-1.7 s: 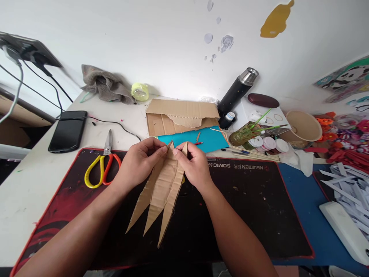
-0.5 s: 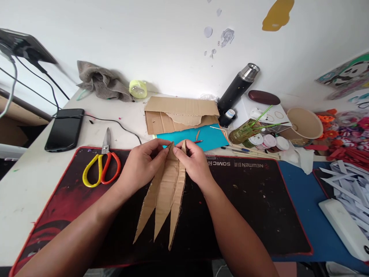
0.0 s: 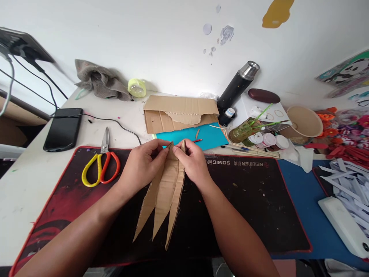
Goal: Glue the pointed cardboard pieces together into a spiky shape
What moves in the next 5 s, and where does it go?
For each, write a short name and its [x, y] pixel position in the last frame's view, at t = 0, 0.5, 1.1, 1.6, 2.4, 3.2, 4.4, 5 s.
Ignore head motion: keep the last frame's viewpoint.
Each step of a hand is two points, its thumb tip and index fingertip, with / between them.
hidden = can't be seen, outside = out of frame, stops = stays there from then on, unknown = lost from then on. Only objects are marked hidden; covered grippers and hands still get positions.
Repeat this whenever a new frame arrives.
three-pointed brown cardboard shape: [164, 191] [164, 188] [167, 188] [169, 188] [172, 185] stops
left hand: [169, 149]/[171, 145] [168, 149]/[170, 147] [170, 149]/[168, 151] [171, 149]/[171, 150] [173, 157]/[175, 148] stops

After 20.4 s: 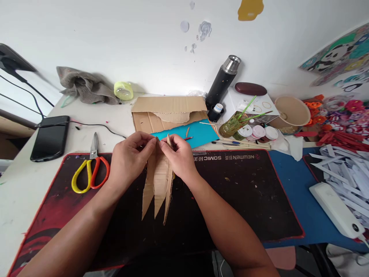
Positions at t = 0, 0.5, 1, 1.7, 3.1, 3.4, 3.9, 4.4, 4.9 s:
right hand: [159, 141]/[163, 146] [160, 141]/[165, 147] [161, 141]/[167, 146] [163, 141]/[168, 147] [163, 142]/[169, 147] [164, 142]/[171, 149] stops

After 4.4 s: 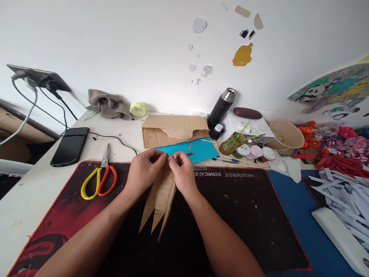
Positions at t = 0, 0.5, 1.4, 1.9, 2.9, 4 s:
three-pointed brown cardboard shape: [161, 195] [163, 193] [163, 198] [161, 202] [158, 210] [158, 194]
right hand: [168, 156]/[174, 163] [170, 156]/[176, 162] [167, 158]/[173, 164] [164, 161]/[171, 167] [160, 164]/[168, 170] [170, 155]/[173, 162]

